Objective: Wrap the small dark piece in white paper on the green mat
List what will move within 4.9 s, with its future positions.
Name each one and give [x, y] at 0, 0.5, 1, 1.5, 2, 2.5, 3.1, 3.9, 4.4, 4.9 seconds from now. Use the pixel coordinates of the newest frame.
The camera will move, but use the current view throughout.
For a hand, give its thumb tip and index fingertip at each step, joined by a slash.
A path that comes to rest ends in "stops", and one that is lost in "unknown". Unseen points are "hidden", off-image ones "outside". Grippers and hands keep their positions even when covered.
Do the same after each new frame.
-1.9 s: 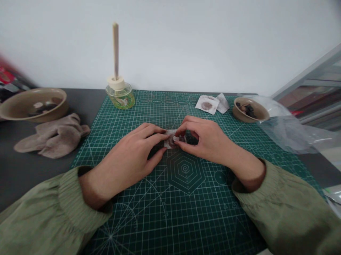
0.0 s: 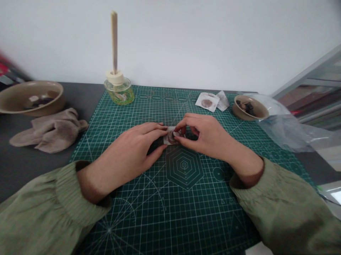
left hand: [166, 145]/[169, 133] [167, 144]/[170, 134] [167, 143]/[170, 135] [166, 144]/[170, 137] [166, 143]/[169, 135] [167, 143]/[169, 135] [166, 143]/[168, 135] [167, 143]/[169, 137] [173, 140]/[173, 129] [173, 139]/[173, 135]
right hand: [177, 136]/[175, 133] [177, 136]/[177, 133] [176, 139]/[177, 137] [175, 139]/[177, 136] [173, 137]/[175, 134] [174, 139]/[175, 137] [174, 140]/[174, 137] [175, 138]/[177, 136] [175, 145]/[178, 128] [175, 146]/[178, 131]

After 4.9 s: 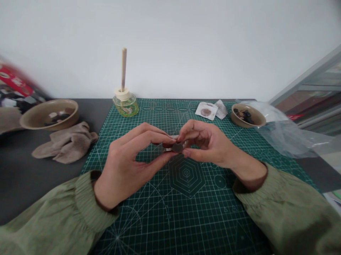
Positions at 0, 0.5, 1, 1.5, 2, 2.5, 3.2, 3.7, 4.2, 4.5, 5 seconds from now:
small dark round piece: [178, 147] [178, 149] [180, 149] [177, 153] [179, 151] [179, 151] [179, 151] [179, 147] [176, 145] [178, 142] [180, 139]
left hand: [175, 149]/[175, 146] [173, 150]/[175, 149] [178, 155]/[175, 148] [180, 162]/[176, 150] [176, 155]/[176, 148] [175, 154]/[175, 149] [178, 155]/[175, 151] [181, 156]/[180, 144] [181, 149]/[178, 143] [182, 147]/[178, 139] [172, 148]/[174, 139]
right hand: [178, 155]/[180, 142] [177, 160]/[179, 144] [179, 162]/[181, 144] [180, 165]/[179, 146] [179, 166]/[179, 145] [180, 163]/[183, 147] [180, 163]/[182, 147] [175, 157]/[178, 145] [174, 152]/[175, 142] [175, 148]/[177, 142] [178, 143]/[180, 138]

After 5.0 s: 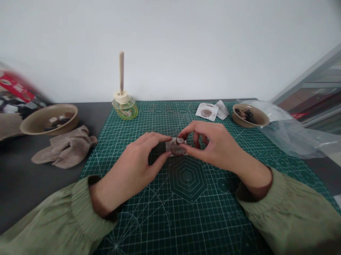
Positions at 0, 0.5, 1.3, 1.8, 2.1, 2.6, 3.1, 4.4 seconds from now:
small dark round piece: [180, 141] [179, 145] [181, 147] [175, 150] [175, 148] [181, 143] [179, 151] [180, 141]
stained white paper square: [176, 148] [175, 148] [175, 147] [173, 146] [173, 146] [177, 146] [175, 147] [177, 155]
left hand: [172, 150]/[174, 142] [169, 156]/[174, 146] [168, 155]/[174, 148] [170, 156]/[174, 148] [169, 156]/[173, 150] [170, 152]/[171, 150] [169, 152]/[171, 149] [176, 141]/[173, 149]
right hand: [178, 146]/[180, 140] [178, 147]/[178, 143] [178, 150]/[179, 146] [176, 151]/[176, 148] [177, 150]/[178, 146] [178, 147]/[179, 144] [177, 151]/[179, 149] [186, 139]/[177, 139]

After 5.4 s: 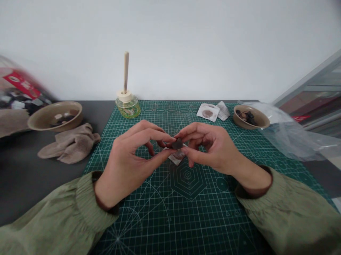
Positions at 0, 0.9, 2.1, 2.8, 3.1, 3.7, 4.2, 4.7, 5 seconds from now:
stained white paper square: [177, 154] [177, 154] [174, 146] [172, 145] stops
right hand: [176, 152]/[176, 141] [187, 132]/[180, 135] [181, 144]/[176, 142] [180, 145]/[175, 144] stops

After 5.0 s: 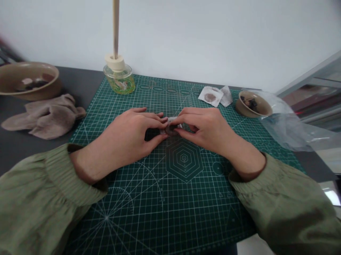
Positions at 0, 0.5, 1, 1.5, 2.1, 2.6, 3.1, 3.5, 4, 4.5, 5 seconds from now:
small dark round piece: [172, 127] [174, 128] [177, 128] [179, 129] [177, 120] [176, 121] [178, 117] [177, 125] stops
left hand: [169, 133]/[171, 128] [168, 134]/[171, 129] [168, 135]/[171, 131] [169, 135]/[172, 129] [174, 125]/[171, 117] [171, 126]/[175, 116] [168, 131]/[170, 116] [167, 134]/[172, 126] stops
right hand: [179, 128]/[173, 129] [179, 128]/[173, 128] [178, 127]/[172, 127] [179, 129]/[174, 129] [173, 127]/[174, 116] [175, 134]/[178, 114] [180, 122]/[177, 117] [181, 127]/[173, 125] [177, 126]/[172, 127] stops

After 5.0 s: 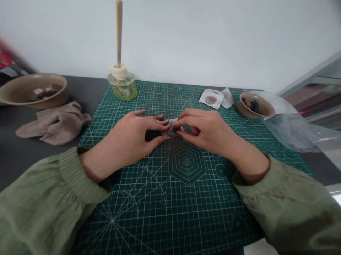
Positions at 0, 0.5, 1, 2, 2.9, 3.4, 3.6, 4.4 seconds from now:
small dark round piece: [175, 130] [174, 129] [174, 129] [173, 119] [177, 128] [176, 130] [176, 129] [172, 142]
stained white paper square: [172, 127] [171, 127] [171, 128] [169, 124] [171, 118] stops
left hand: [167, 136]/[172, 131] [165, 137]/[172, 131] [166, 135]/[172, 130] [174, 128]/[169, 117] [171, 133]/[172, 126] [172, 134]/[171, 129] [172, 132]/[171, 126] [173, 144]/[183, 143]
right hand: [177, 129]/[171, 130] [176, 129]/[171, 131] [176, 130]/[171, 130] [170, 124]/[173, 117] [177, 132]/[178, 122] [175, 136]/[179, 126] [174, 136]/[179, 125] [171, 146]/[162, 105]

